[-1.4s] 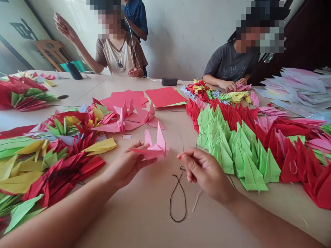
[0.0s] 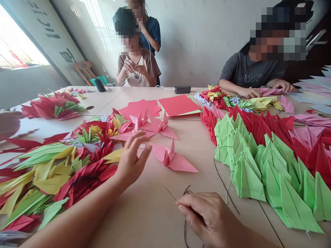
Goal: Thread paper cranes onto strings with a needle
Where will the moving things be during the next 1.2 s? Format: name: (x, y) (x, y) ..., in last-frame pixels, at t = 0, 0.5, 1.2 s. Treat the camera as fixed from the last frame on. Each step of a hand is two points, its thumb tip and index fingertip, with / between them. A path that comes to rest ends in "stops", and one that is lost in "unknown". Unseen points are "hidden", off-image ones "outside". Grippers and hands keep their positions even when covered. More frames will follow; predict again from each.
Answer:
pink paper crane: (137, 130) (146, 130) (166, 163)
needle with black thread: (178, 201) (192, 213) (198, 229)
left hand: (151, 146)/(153, 142) (135, 132)/(139, 121) (148, 163)/(165, 147)
right hand: (182, 204)/(181, 217) (196, 220)/(188, 229) (194, 221)/(187, 231)

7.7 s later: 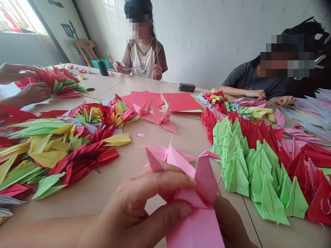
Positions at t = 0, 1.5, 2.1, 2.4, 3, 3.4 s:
pink paper crane: (194, 196) (178, 180) (187, 212) (175, 187) (166, 172) (167, 173)
needle with black thread: hidden hidden hidden (198, 219) (189, 204) (191, 205)
left hand: (188, 207)/(207, 190) (173, 163)/(164, 131) (186, 167)/(197, 109) (180, 158)/(184, 113) (176, 138)/(175, 120) (181, 154)/(181, 142)

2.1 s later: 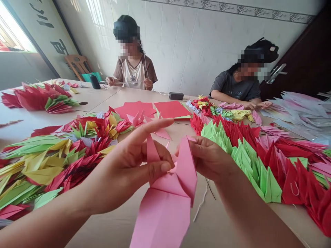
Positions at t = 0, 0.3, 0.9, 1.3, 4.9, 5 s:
pink paper crane: (170, 189) (164, 179) (159, 171) (159, 172) (140, 195) (140, 195)
needle with black thread: hidden (183, 202) (176, 191) (178, 193) hidden (179, 191)
left hand: (171, 163)/(175, 121) (168, 158)/(169, 123) (165, 143)/(164, 128) (170, 155)/(171, 146) (158, 128)/(164, 138) (155, 119)/(164, 126)
right hand: (182, 144)/(179, 160) (165, 163)/(167, 173) (165, 154)/(167, 159) (173, 144)/(176, 150) unknown

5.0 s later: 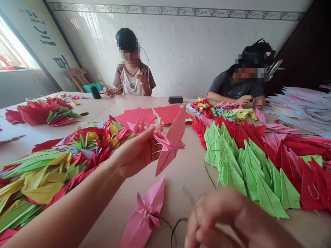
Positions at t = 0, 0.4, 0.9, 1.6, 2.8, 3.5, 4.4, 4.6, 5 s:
pink paper crane: (170, 141) (162, 139) (159, 140) (158, 143) (169, 162) (166, 154) (171, 178) (177, 195) (176, 190)
needle with black thread: (186, 210) (177, 167) (177, 169) (175, 169) hidden (171, 181) (176, 167) (177, 164) (183, 167)
left hand: (155, 127)/(165, 134) (146, 127)/(160, 125) (144, 127)/(155, 124) (142, 124)/(146, 135) (169, 158)/(164, 152) (162, 141)/(163, 149) (175, 162)/(165, 175) (183, 180)/(174, 189) (183, 176)/(177, 184)
right hand: (192, 231)/(181, 239) (172, 170)/(172, 178) (172, 175)/(172, 182) (173, 176)/(169, 181) (173, 171)/(164, 174) (178, 162)/(186, 149) (194, 153)/(188, 144) (179, 162)/(178, 168) (185, 150)/(186, 157)

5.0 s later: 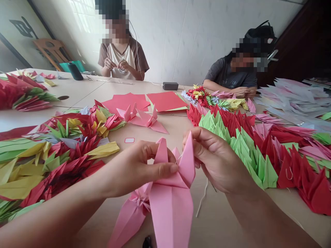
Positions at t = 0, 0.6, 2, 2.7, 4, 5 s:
pink paper crane: (172, 183) (170, 190) (163, 180) (160, 162) (164, 181) (164, 181)
pink paper crane: (150, 121) (150, 121) (150, 121) (150, 121) (158, 122) (155, 121)
needle with black thread: (180, 158) (178, 162) (178, 153) (198, 134) (216, 139) (180, 152)
left hand: (180, 168)/(173, 176) (180, 173)/(164, 180) (178, 158)/(172, 168) (169, 145)/(161, 156) (159, 124)/(158, 119) (148, 128)/(147, 127)
right hand: (184, 139)/(184, 147) (183, 143)/(184, 150) (182, 145)/(177, 151) (210, 113)/(217, 115) (233, 115)/(228, 119) (182, 153)/(180, 164)

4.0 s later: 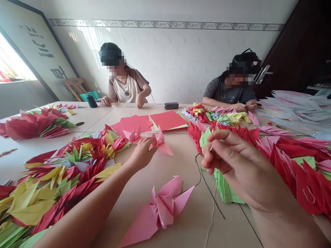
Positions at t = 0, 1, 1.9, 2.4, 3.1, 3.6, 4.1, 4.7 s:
pink paper crane: (159, 143) (157, 145) (161, 171) (163, 174) (162, 175) (162, 172) (157, 164) (163, 170)
needle with black thread: (202, 162) (177, 174) hidden hidden hidden hidden (171, 191) hidden
left hand: (160, 144)/(160, 140) (149, 151)/(147, 150) (156, 163)/(148, 163) (156, 174)/(149, 170) (157, 174)/(150, 169) (158, 168)/(150, 161) (162, 165)/(160, 161) (156, 161)/(161, 158)
right hand: (212, 142)/(209, 144) (179, 174)/(179, 186) (175, 170)/(174, 182) (174, 174)/(164, 182) (172, 174)/(170, 186) (167, 172)/(168, 160) (173, 177)/(176, 169) (162, 177)/(177, 160)

